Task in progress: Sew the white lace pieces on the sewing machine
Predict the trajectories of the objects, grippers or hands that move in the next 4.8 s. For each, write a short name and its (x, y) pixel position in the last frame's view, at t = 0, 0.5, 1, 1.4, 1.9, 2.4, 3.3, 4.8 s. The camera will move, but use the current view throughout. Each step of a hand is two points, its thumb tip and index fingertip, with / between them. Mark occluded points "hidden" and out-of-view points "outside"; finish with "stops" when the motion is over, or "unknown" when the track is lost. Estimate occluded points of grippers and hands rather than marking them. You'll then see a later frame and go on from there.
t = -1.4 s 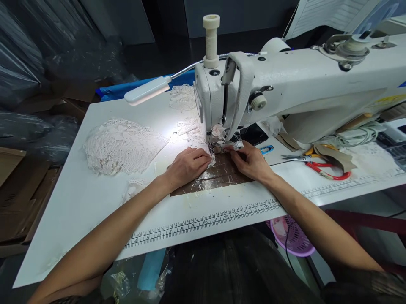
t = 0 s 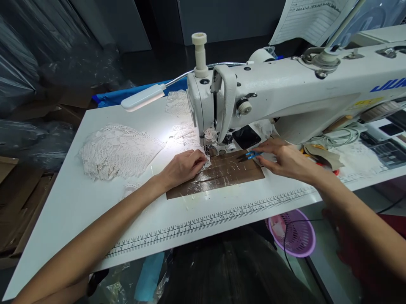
blue thread snips: (250, 155) (247, 155) (229, 169) hidden hidden hidden (256, 153) (256, 153)
left hand: (206, 164)/(206, 163) (201, 168)/(205, 173) (206, 160)/(203, 152) (204, 163)/(203, 148) (202, 159)/(199, 145) (202, 157)/(198, 144) (205, 165)/(208, 165) (206, 164)/(207, 167)
right hand: (257, 157)/(250, 152) (252, 158)/(250, 157) (223, 168)/(224, 164) (213, 160)/(219, 157) (209, 159)/(215, 155) (207, 157)/(212, 157) (227, 156)/(227, 160) (220, 165)/(209, 161)

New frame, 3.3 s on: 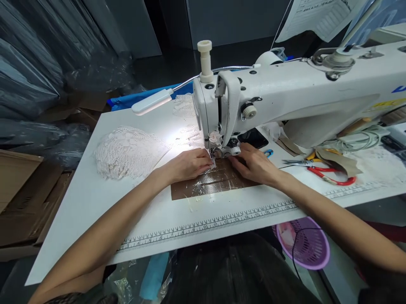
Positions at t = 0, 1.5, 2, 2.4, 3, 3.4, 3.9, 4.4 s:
right hand: (232, 159)/(232, 163) (225, 168)/(213, 164) (225, 166)/(213, 160) (229, 161)/(220, 161) (225, 167)/(214, 161) (224, 169)/(212, 165) (223, 170)/(212, 165) (222, 168)/(212, 160)

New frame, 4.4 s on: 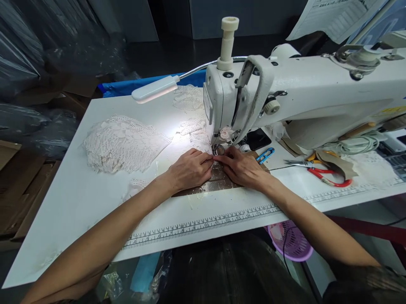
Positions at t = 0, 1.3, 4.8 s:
white lace piece: (136, 187) (136, 187) (182, 201)
left hand: (212, 169)/(214, 166) (213, 165)/(214, 155) (184, 187)/(188, 184)
right hand: (224, 165)/(214, 157) (230, 153)/(228, 157) unknown

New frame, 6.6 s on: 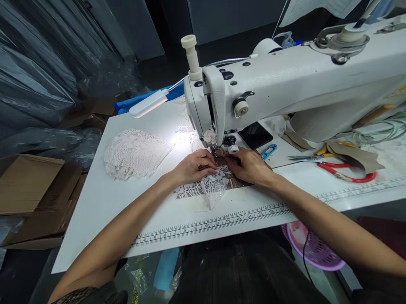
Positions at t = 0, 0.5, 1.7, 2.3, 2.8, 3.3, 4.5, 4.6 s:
white lace piece: (208, 184) (207, 184) (200, 174) (200, 165) stops
right hand: (227, 161)/(223, 161) (219, 174)/(219, 175) (221, 178)/(208, 170) (229, 170)/(214, 156) (226, 182)/(215, 181) (226, 173)/(213, 166) stops

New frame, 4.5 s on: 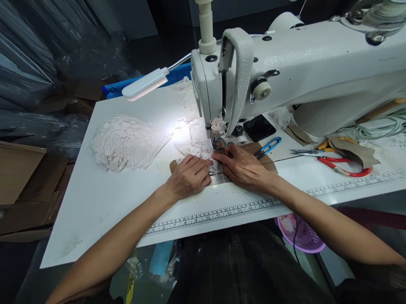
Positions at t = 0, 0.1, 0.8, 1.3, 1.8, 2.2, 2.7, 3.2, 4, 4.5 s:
white lace piece: (202, 155) (202, 156) (203, 156) (201, 166) (205, 165) (200, 167) (198, 169) (206, 162) (206, 159) (207, 151)
left hand: (207, 171)/(209, 175) (208, 171)/(210, 176) (211, 172)/(213, 173) (198, 156)/(198, 154) (213, 172)/(214, 158) (207, 150)/(207, 146) (213, 149)/(210, 148) (212, 166)/(212, 157) (212, 162)/(216, 157) (211, 161)/(216, 156)
right hand: (225, 166)/(213, 158) (225, 166)/(213, 157) (230, 169)/(213, 163) (229, 173)/(215, 171) (229, 174)/(216, 172) (229, 172)/(215, 170) (228, 173)/(216, 170) (228, 173)/(215, 171) (231, 166)/(220, 161) (228, 164)/(218, 160)

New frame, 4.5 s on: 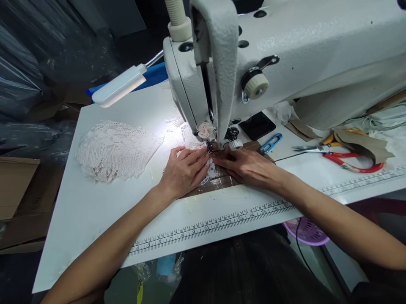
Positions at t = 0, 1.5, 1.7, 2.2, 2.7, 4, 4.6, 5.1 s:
white lace piece: (202, 155) (199, 154) (200, 153) (204, 153) (200, 152) (197, 150) (195, 142) (195, 143)
left hand: (207, 166)/(212, 160) (206, 163)/(211, 157) (207, 162)/(210, 156) (207, 163)/(211, 157) (207, 165)/(211, 157) (208, 164)/(211, 159) (207, 158)/(209, 153) (204, 169)/(207, 166)
right hand: (226, 168)/(215, 164) (224, 168)/(215, 165) (225, 167)/(215, 165) (226, 165)/(215, 161) (224, 169)/(211, 164) (224, 168)/(211, 160) (225, 163)/(214, 153) (232, 158)/(221, 153)

